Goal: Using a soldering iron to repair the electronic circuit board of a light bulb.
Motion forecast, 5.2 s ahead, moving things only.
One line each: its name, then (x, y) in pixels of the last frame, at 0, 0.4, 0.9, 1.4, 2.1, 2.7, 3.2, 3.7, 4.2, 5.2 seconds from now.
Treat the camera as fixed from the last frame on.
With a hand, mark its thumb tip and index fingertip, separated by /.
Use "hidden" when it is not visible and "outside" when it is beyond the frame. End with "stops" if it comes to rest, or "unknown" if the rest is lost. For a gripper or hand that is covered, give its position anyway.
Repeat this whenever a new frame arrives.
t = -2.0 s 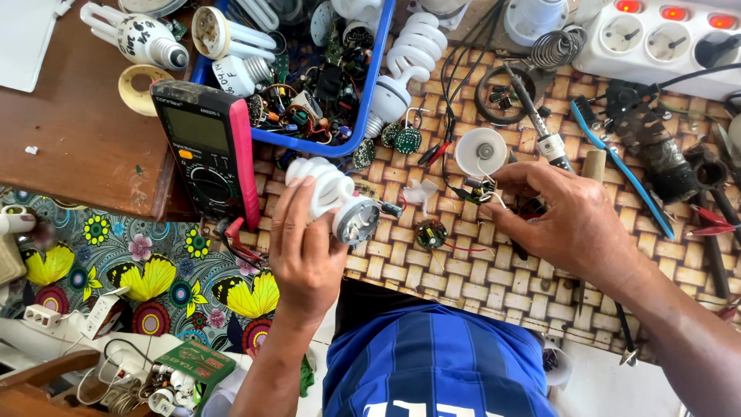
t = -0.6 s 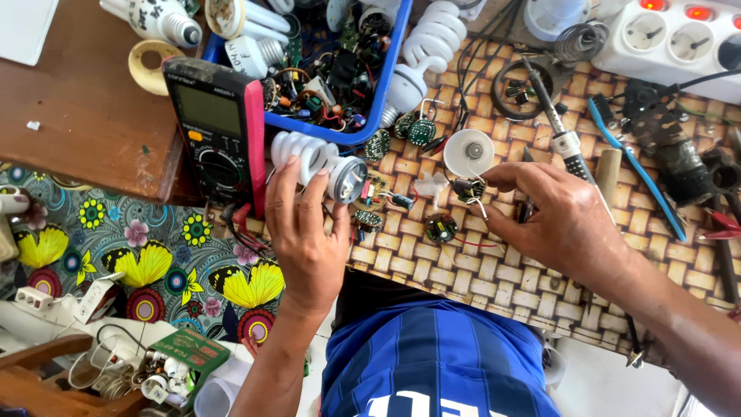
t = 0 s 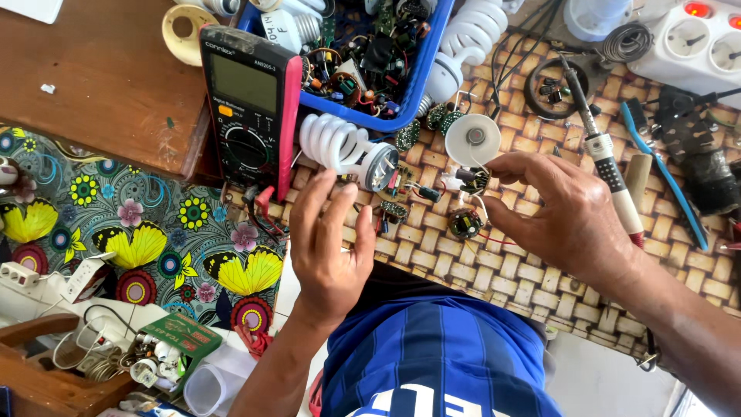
small round circuit board with white wires: (471, 180) (490, 185) (475, 189) (476, 190) (487, 189) (519, 194) (525, 193) (511, 201) (517, 198) (549, 192)
white plastic bulb base cup with screw cap: (472, 140) (491, 146) (479, 153) (481, 155) (490, 156) (516, 154) (524, 149) (507, 157) (516, 151) (560, 142)
left hand: (364, 207)/(349, 189) (380, 213)/(382, 199) (391, 209)/(396, 197) (425, 216)/(425, 213) (465, 211)/(466, 203) (517, 209)/(527, 183) (520, 208)/(524, 183) (513, 219)/(508, 184) (516, 215)/(525, 180) (554, 217)/(549, 168)
right hand: (487, 198)/(495, 168) (501, 205)/(512, 172) (482, 207)/(498, 180) (483, 206)/(500, 182) (494, 207)/(507, 180) (521, 212)/(536, 178) (531, 206)/(545, 174) (517, 219)/(525, 184) (521, 213)/(528, 185) (590, 182)/(570, 177)

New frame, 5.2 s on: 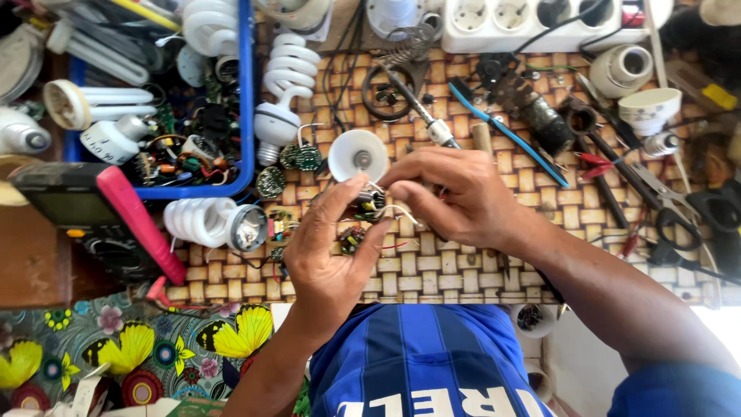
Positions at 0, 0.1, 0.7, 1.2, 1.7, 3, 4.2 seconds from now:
small round circuit board with white wires: (368, 204) (364, 205) (363, 217) (360, 218) (353, 202) (330, 239) (376, 207)
white plastic bulb base cup with screw cap: (358, 158) (360, 159) (379, 184) (389, 210) (390, 211) (352, 205) (364, 228)
left hand: (388, 221)/(357, 183) (385, 224)/(353, 188) (378, 231)/(349, 197) (367, 238)/(350, 215) (355, 220)/(342, 189) (343, 268)/(306, 229) (367, 235)/(353, 228)
right hand: (394, 184)/(381, 184) (400, 181)/(385, 180) (383, 215)/(372, 187) (390, 235)/(379, 191) (394, 217)/(387, 209) (401, 213)/(399, 205) (402, 218)/(408, 208)

